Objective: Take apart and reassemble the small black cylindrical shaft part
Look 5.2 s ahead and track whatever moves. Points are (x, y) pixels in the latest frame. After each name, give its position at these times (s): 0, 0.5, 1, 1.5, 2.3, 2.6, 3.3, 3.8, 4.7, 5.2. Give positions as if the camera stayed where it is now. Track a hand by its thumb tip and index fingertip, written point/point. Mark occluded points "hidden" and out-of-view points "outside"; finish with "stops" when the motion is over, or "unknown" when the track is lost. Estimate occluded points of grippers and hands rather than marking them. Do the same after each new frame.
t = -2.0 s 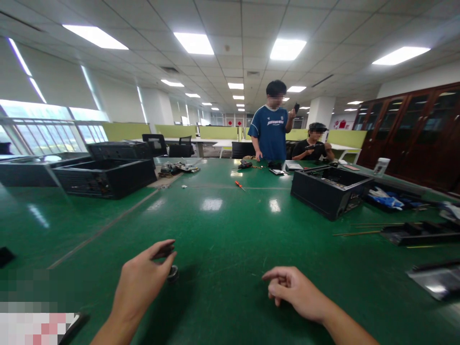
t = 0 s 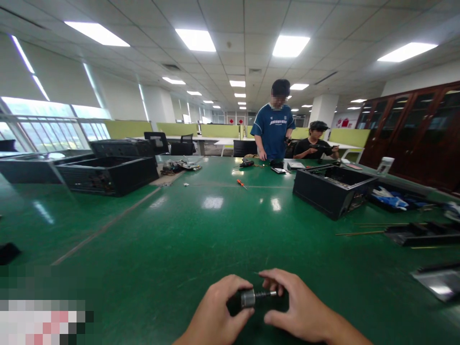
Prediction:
black cylindrical shaft part with metal collar: (248, 299) (252, 302) (250, 300) (248, 297) (247, 294) (246, 294) (243, 288) (190, 248) (159, 262) (159, 262)
small black coil spring: (262, 296) (267, 298) (267, 296) (269, 294) (273, 290) (276, 289) (280, 285) (278, 288) (270, 282) (261, 294)
left hand: (245, 311)/(253, 297) (252, 313)/(260, 299) (251, 309)/(259, 296) (249, 306)/(255, 290) (246, 303)/(253, 289) (245, 302)/(253, 288) (243, 296)/(249, 282) (196, 246)/(194, 240) (189, 251)/(172, 228) (258, 307)/(268, 304)
right hand: (271, 320)/(259, 279) (265, 310)/(260, 305) (265, 306)/(263, 304) (266, 298)/(265, 301) (273, 298)/(270, 296) (273, 296)/(271, 295) (277, 293)/(274, 293) (277, 297)/(274, 295) (270, 287)/(266, 293) (256, 304)/(258, 322)

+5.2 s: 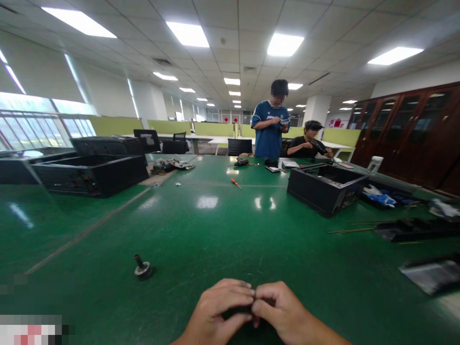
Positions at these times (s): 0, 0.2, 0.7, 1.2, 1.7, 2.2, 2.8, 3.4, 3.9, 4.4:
black cylindrical shaft part with metal collar: (143, 269) (143, 269) (143, 269) (145, 267) (160, 264) (230, 299) (240, 308) (242, 310) (240, 307) (238, 304)
small black coil spring: (254, 299) hidden hidden hidden (155, 260) (243, 294) (257, 303) (259, 304) (258, 303) (259, 297)
left hand: (250, 313)/(260, 310) (213, 269)/(220, 264) (144, 246)/(145, 247) (144, 258)/(144, 245) (169, 265)/(163, 245) (233, 314)/(241, 285) (244, 322)/(249, 304) (247, 324)/(251, 304) (244, 319)/(248, 301) (242, 315)/(245, 296)
right hand: (248, 309)/(251, 328) (253, 301)/(245, 305) (254, 307)/(247, 302) (254, 314)/(246, 301) (258, 305)/(250, 287) (263, 319)/(255, 279) (259, 322)/(251, 305) (253, 312)/(250, 314) (258, 311)/(254, 309) (258, 304)/(256, 303)

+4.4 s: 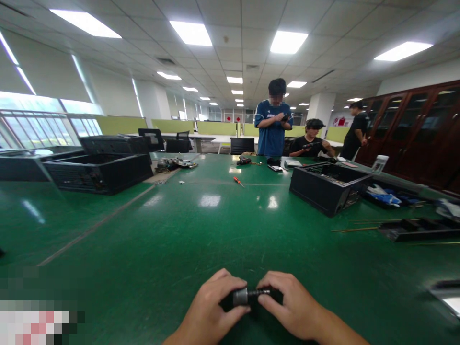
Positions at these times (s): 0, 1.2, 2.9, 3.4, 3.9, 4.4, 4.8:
black cylindrical shaft part with metal collar: (241, 297) (215, 254) (146, 267) (146, 267) (146, 266) (216, 269) (242, 292)
small black coil spring: (261, 291) (278, 267) (140, 250) (143, 261) (143, 260) (220, 262) (255, 289)
left hand: (245, 309)/(248, 290) (216, 262)/(215, 245) (139, 248)/(134, 247) (145, 250)/(142, 250) (150, 270)/(146, 264) (219, 278)/(223, 268) (244, 301)/(254, 287)
right hand: (260, 298)/(258, 298) (272, 270)/(270, 273) (257, 285)/(249, 291) (257, 291)/(249, 292) (257, 301)/(248, 292) (263, 295)/(256, 263) (263, 309)/(256, 266)

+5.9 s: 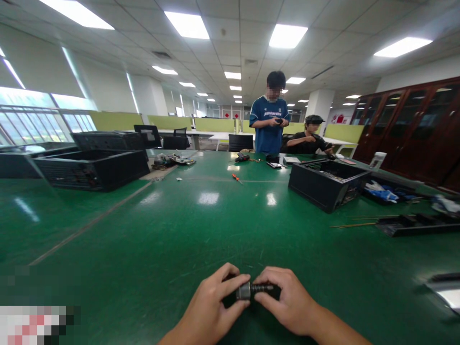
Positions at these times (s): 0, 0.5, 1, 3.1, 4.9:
black cylindrical shaft part with metal collar: (244, 291) (240, 291) (238, 287) hidden (124, 269)
small black coil spring: (262, 287) (262, 288) (265, 284) (281, 250) hidden
left hand: (243, 300)/(252, 282) (239, 297)/(250, 280) (236, 292)/(248, 275) unknown
right hand: (257, 298)/(254, 294) (259, 295)/(258, 296) (262, 292)/(261, 292) (280, 252)/(277, 252) (276, 249)/(269, 252)

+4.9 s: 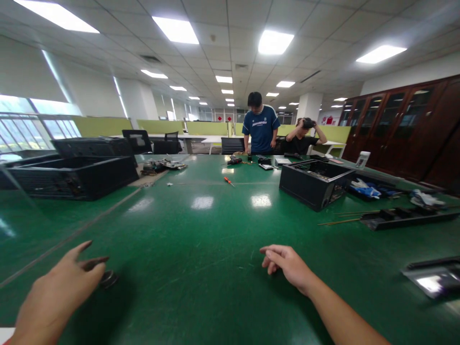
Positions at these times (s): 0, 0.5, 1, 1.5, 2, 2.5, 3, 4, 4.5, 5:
black cylindrical shaft part with metal collar: (108, 279) (108, 279) (172, 258) (230, 297) (232, 299) (233, 302) (231, 302) (229, 299) (226, 299) (226, 297)
small black coil spring: hidden hidden hidden (245, 295) (250, 297) (251, 296) (251, 295) (249, 292) (253, 290) (260, 286)
right hand: (265, 250)/(259, 254) (264, 253)/(258, 254) (260, 259)/(256, 248) (247, 332)/(241, 290) (248, 314)/(243, 298) (245, 302)/(244, 305) (248, 304)/(244, 302) (249, 302)/(246, 298) (253, 297)/(249, 295) (255, 296)/(252, 293)

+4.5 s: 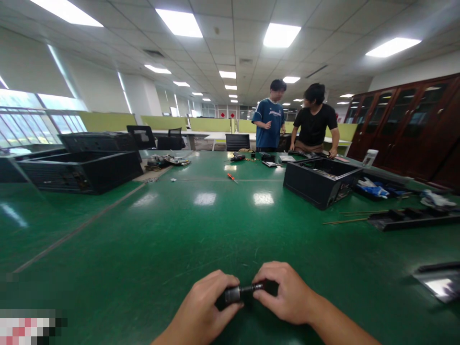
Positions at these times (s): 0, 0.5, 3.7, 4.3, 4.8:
black cylindrical shaft part with metal collar: (232, 295) (232, 293) (114, 299) (163, 288) (198, 279)
small black coil spring: (257, 287) (264, 283) (103, 287) (160, 280) (206, 275)
right hand: (258, 294)/(254, 291) (260, 292)/(257, 290) (272, 264)/(265, 257) (272, 270)/(265, 260) (265, 284)/(258, 252)

